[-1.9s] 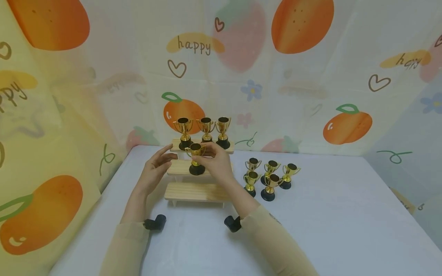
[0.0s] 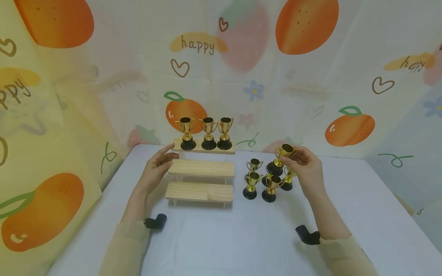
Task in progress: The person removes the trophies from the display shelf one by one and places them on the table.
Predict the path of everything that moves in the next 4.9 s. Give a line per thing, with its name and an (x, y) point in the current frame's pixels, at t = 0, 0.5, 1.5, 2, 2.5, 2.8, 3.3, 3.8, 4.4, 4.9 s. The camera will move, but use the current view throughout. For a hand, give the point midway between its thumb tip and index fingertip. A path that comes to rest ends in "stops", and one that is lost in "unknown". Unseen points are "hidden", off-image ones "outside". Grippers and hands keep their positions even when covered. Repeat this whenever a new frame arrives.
small gold trophy: (280, 159) (298, 168) (299, 183) (295, 187) (294, 190) stops
right hand: (278, 153) (293, 162) (295, 176) (292, 179) (290, 182) (290, 183) (290, 183) (290, 184) (290, 184) (293, 179)

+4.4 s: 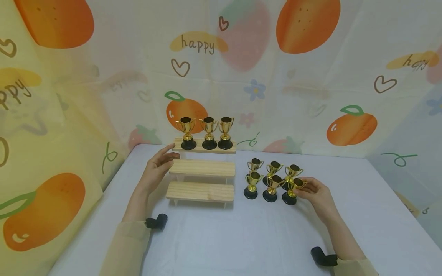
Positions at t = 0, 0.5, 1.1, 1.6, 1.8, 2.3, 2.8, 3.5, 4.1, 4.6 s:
right hand: (291, 184) (294, 179) (291, 161) (267, 147) (257, 143) (240, 132) (232, 124) (225, 123) stops

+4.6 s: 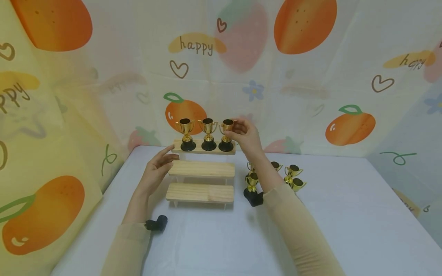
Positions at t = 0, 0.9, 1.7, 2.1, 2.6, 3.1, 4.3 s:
small gold trophy: (227, 136) (240, 147) (254, 166) (257, 180) (256, 190) (256, 195) (253, 200)
right hand: (224, 127) (237, 140) (251, 160) (254, 173) (252, 183) (252, 188) (250, 195)

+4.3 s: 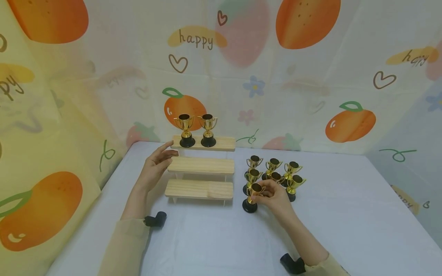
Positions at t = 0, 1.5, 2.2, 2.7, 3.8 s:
right hand: (249, 191) (248, 191) (248, 187) (247, 178) (223, 139)

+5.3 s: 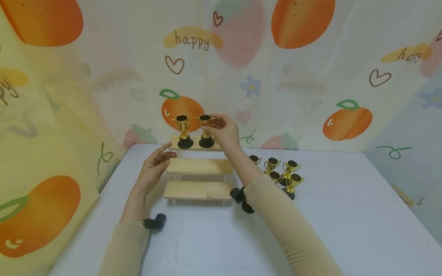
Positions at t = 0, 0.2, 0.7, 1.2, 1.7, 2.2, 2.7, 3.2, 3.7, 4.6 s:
small gold trophy: (206, 131) (206, 131) (207, 131) (213, 132) (222, 132) (229, 141) (247, 150) (260, 158) (276, 168) (276, 191)
right hand: (202, 122) (201, 122) (201, 121) (207, 122) (218, 123) (225, 131) (243, 141) (256, 149) (272, 159) (273, 183)

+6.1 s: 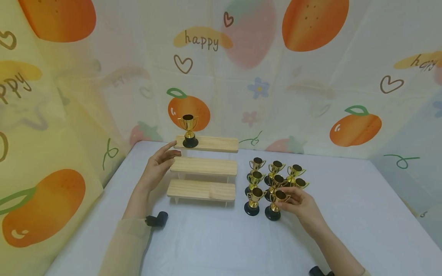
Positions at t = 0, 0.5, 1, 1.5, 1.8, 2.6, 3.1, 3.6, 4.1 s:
right hand: (272, 195) (272, 197) (272, 198) (272, 198) (273, 197) (273, 181) (255, 167) (229, 158) (212, 134)

